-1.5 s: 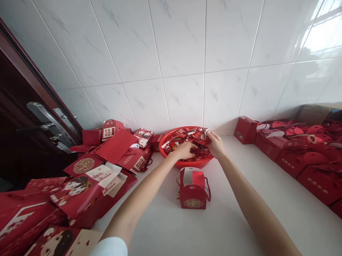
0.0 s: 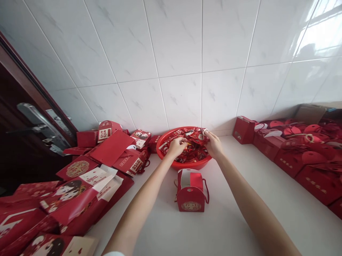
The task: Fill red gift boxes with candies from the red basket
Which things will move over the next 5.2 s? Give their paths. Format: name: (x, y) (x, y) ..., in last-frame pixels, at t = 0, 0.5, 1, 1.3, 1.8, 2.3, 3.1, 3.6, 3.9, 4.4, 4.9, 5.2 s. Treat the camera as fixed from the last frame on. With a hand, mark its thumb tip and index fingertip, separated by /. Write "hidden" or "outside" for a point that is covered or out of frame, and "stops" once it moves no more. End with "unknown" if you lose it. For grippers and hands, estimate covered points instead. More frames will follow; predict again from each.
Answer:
handful of red and gold wrapped candies: (204, 134) (205, 135) (209, 133) (208, 133) (209, 135) (209, 134) (198, 143) (196, 141) (189, 153) (181, 177) (193, 174) (194, 177)
left hand: (185, 143)/(188, 142) (190, 151)/(190, 143) (187, 144)/(188, 139) (182, 139)/(185, 137) (191, 150)/(196, 145) (185, 143)/(186, 133) (180, 143)/(176, 135) (184, 160)/(186, 165) (184, 176)/(184, 185) unknown
right hand: (203, 131)/(203, 134) (205, 130)/(206, 134) (208, 128)/(211, 134) (208, 128)/(210, 134) (210, 129)/(212, 135) (209, 130)/(211, 134) (198, 144)/(194, 142) (204, 139)/(202, 137) (198, 150)/(194, 150) (187, 167)/(185, 168) (195, 166)/(197, 170) (191, 175)/(205, 175)

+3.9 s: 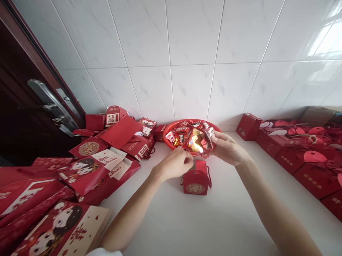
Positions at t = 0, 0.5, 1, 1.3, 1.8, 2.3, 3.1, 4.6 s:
handful of red and gold wrapped candies: (201, 140) (192, 161) (203, 159) (202, 163) (200, 164) (197, 162) (196, 158) hidden
right hand: (211, 138)/(205, 137) (199, 152)/(195, 154) (206, 152)/(207, 156) (199, 160)/(212, 162) (199, 164)/(209, 164) (197, 166)/(203, 167) (196, 160)/(208, 160) (191, 163)/(189, 164)

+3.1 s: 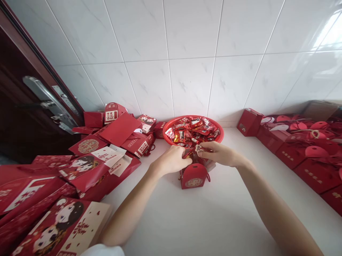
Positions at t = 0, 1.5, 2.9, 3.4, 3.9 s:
red gift box with round gold emblem: (194, 174) (192, 173) (202, 175) stops
left hand: (188, 160)/(182, 160) (188, 164)/(184, 165) (206, 164)/(207, 151) (207, 160)/(207, 155) unknown
right hand: (195, 156)/(208, 156) (190, 159)/(189, 160) (213, 161)/(203, 165) (220, 170)/(212, 173) (219, 169)/(215, 174)

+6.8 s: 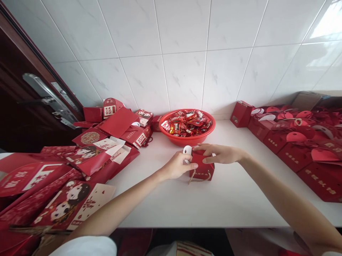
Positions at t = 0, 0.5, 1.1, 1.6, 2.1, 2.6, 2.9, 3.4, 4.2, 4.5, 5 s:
red gift box with round gold emblem: (201, 166) (199, 166) (198, 165) (197, 162) (199, 160) (195, 157) (195, 157) (194, 155) (202, 157) (203, 157) (204, 155)
left hand: (201, 164)/(188, 169) (194, 164)/(195, 151) (196, 159)/(196, 152) (191, 154)/(196, 151) (196, 157)/(198, 154) (193, 151)/(195, 149) (192, 150)/(194, 148) (188, 132)/(190, 130) (201, 151)/(199, 143) (201, 152)/(200, 147) (202, 150)/(201, 142)
right hand: (201, 163)/(208, 167) (198, 160)/(209, 165) (205, 154)/(200, 154) (203, 153)/(201, 151) (208, 146)/(202, 147) (212, 142)/(215, 149) (199, 153)/(201, 154) (201, 143)/(202, 143) (201, 137)/(204, 141) (204, 137)/(206, 143) (200, 138)/(208, 139)

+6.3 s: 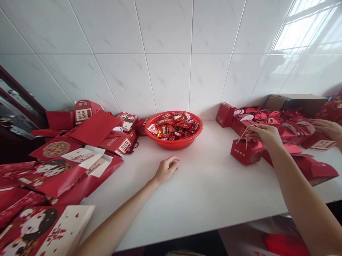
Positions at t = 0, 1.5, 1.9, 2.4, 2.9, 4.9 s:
red gift box with round gold emblem: (246, 151) (232, 130) stops
red gift box with white double-happiness label: (120, 143) (120, 143) (117, 144) (135, 143) (189, 165) (176, 169)
left hand: (179, 163)/(180, 161) (101, 150)/(104, 145) (131, 136)/(132, 131) (128, 129)/(129, 134) (191, 168)/(192, 172) (189, 176)/(178, 161)
right hand: (247, 127)/(251, 128) (184, 182)/(185, 188) (187, 180)/(188, 186) (184, 175)/(187, 181) (199, 151)/(197, 143) (188, 144)/(186, 146)

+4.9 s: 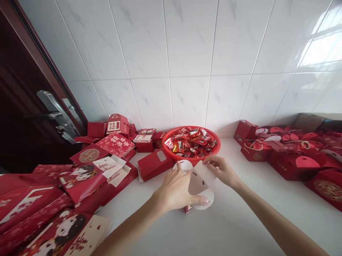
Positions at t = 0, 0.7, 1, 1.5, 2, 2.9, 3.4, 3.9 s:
left hand: (208, 202)/(194, 180) (183, 138)/(183, 133) (186, 137)/(187, 133) (189, 139)/(194, 125) (186, 134)/(190, 130) (189, 145)/(191, 139) (190, 135)/(193, 131) (187, 136)/(190, 133)
right hand: (206, 163)/(203, 165) (203, 139)/(203, 132) (200, 139)/(200, 133) (198, 137)/(199, 133) (198, 135)/(200, 137) (203, 132)/(203, 133) stops

